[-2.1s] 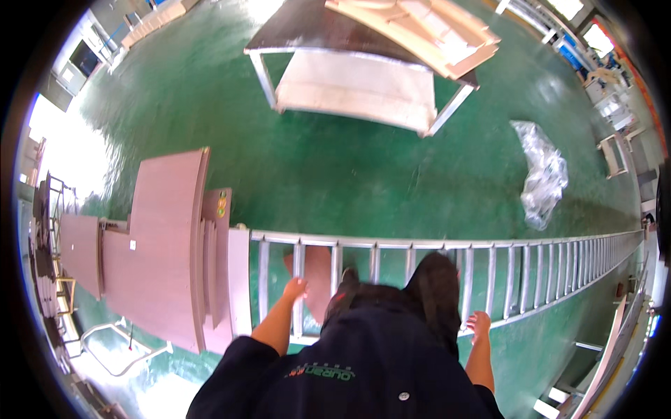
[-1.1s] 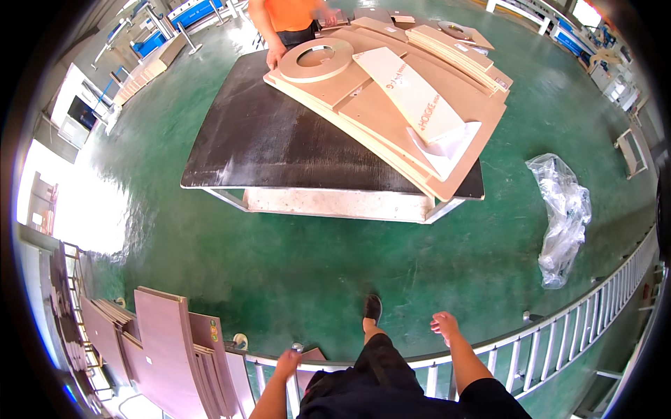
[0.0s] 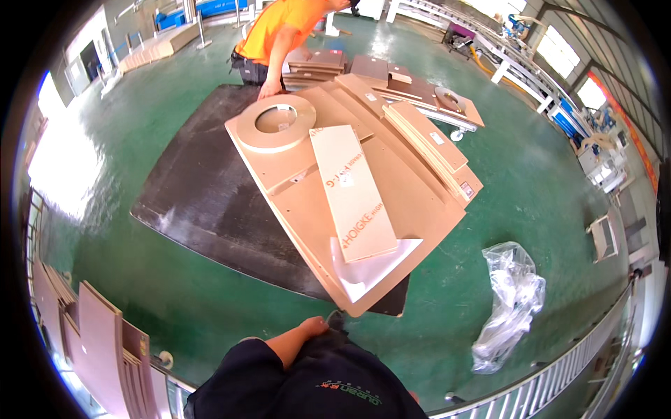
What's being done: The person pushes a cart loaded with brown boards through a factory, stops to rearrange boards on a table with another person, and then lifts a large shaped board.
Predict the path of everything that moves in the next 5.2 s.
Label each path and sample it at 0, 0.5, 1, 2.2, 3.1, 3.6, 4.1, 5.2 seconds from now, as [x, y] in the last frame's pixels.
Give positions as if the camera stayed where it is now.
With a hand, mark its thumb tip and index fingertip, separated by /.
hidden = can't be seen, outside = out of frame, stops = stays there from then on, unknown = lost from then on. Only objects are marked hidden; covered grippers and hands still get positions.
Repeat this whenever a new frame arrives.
left hand: [321, 327]/[317, 328] [320, 335]/[315, 339] [364, 349]/[360, 351] [415, 270]/[412, 271] [450, 223]/[446, 227] [425, 167]/[422, 172] [407, 126]/[404, 130] [405, 79]/[404, 82]
right hand: [409, 389]/[406, 390] [441, 342]/[438, 344] [473, 279]/[469, 282] [494, 232]/[493, 235] [470, 172]/[469, 174] [453, 99]/[450, 99] [453, 134]/[454, 136] [450, 99]/[451, 101]

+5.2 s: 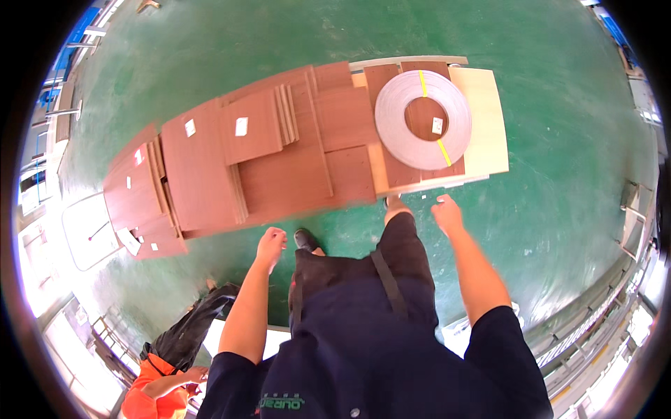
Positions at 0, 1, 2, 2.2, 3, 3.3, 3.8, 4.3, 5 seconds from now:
grey edge banding roll with yellow straps: [424, 119] [431, 124] [438, 143] [431, 146] stops
left hand: [285, 234]/[286, 235] [402, 180]/[383, 174] [393, 204]/[383, 207] [382, 230]/[374, 232] [365, 330]/[366, 329] [374, 338]/[377, 336] [358, 342]/[364, 338] [326, 338]/[333, 334] [305, 336]/[310, 331]
right hand: [432, 208]/[436, 201] [460, 174]/[474, 166] [473, 174]/[468, 177] [472, 179]/[468, 185] [241, 226]/[238, 216] [203, 218]/[195, 203] [177, 210]/[169, 202] [165, 205]/[158, 200] [180, 196]/[183, 177]

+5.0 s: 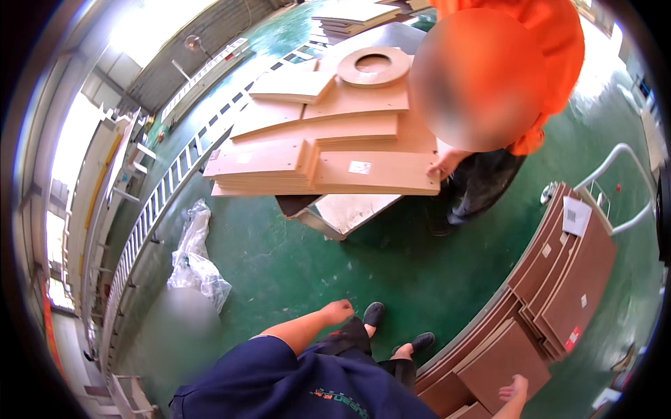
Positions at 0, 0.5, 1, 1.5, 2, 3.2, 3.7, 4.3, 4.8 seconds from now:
left hand: [351, 313]/[349, 312] [315, 298]/[314, 299] [336, 290]/[335, 290] [419, 319]/[416, 317] [469, 329]/[467, 327] [364, 399]/[367, 393] [374, 391]/[376, 384] [388, 373]/[388, 367] [390, 389]/[390, 383]
right hand: [514, 374]/[515, 379] [523, 364]/[542, 363] [394, 396]/[394, 397] outside [369, 418]/[369, 415] outside outside outside outside

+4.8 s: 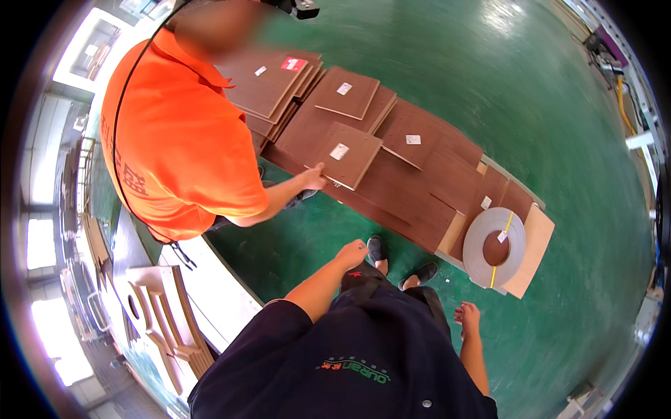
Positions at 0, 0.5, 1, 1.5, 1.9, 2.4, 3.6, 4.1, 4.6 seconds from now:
left hand: [366, 250]/[363, 250] [347, 260]/[344, 259] [344, 336]/[344, 336] [330, 386]/[336, 384] outside [219, 405]/[225, 401] [218, 400]/[223, 392] [218, 403]/[221, 393] [217, 405]/[218, 395]
right hand: [464, 306]/[462, 303] [467, 288]/[465, 286] [450, 236]/[451, 237] [313, 283]/[314, 282] [262, 376]/[265, 374] [242, 400]/[245, 399] [275, 409]/[272, 403] [288, 404]/[285, 398] [285, 398]/[283, 392]

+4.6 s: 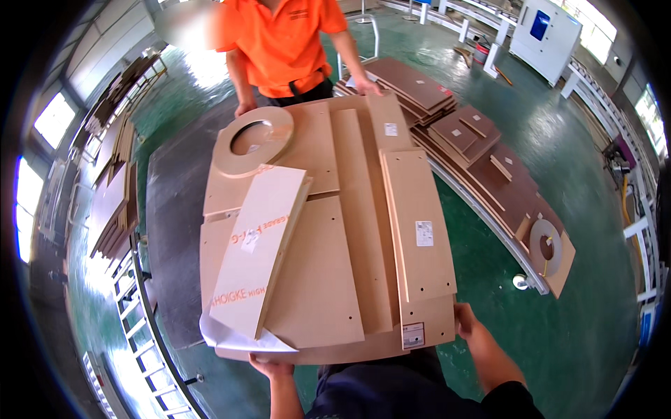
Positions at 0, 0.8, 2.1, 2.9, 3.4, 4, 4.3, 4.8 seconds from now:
left hand: [251, 354]/[262, 337] [372, 322]/[371, 299] [416, 264]/[410, 255] [422, 256]/[416, 246] [424, 256]/[420, 246] [324, 313]/[333, 314] [338, 256]/[349, 255] [334, 257]/[345, 255]
right hand: [450, 305]/[436, 307] [510, 203]/[501, 212] [519, 169]/[506, 176] [520, 171]/[505, 171] [521, 171]/[507, 170] [516, 175]/[506, 174] [511, 169]/[502, 170] [509, 167]/[500, 168]

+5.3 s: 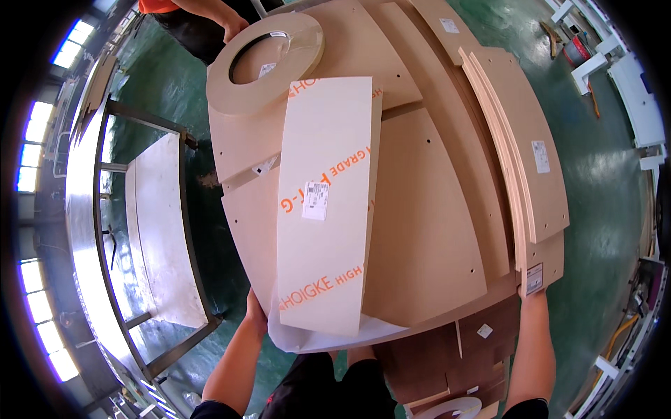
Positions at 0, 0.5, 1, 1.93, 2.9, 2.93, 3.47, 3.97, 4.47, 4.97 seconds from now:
left hand: [259, 278]/[279, 274] [260, 277]/[281, 273] [261, 279]/[283, 277] [257, 335]/[262, 341] [255, 413]/[259, 410] [254, 414]/[258, 411] outside [222, 409]/[227, 408] [240, 411]/[241, 411] [155, 350]/[159, 351]
right hand: [544, 253]/[534, 244] [549, 251]/[539, 243] [547, 248]/[537, 239] [450, 403]/[448, 402] [382, 404]/[383, 404] [370, 401]/[371, 401] [265, 399]/[268, 396] [256, 395]/[259, 394] [169, 327]/[171, 326] [153, 296]/[156, 295]

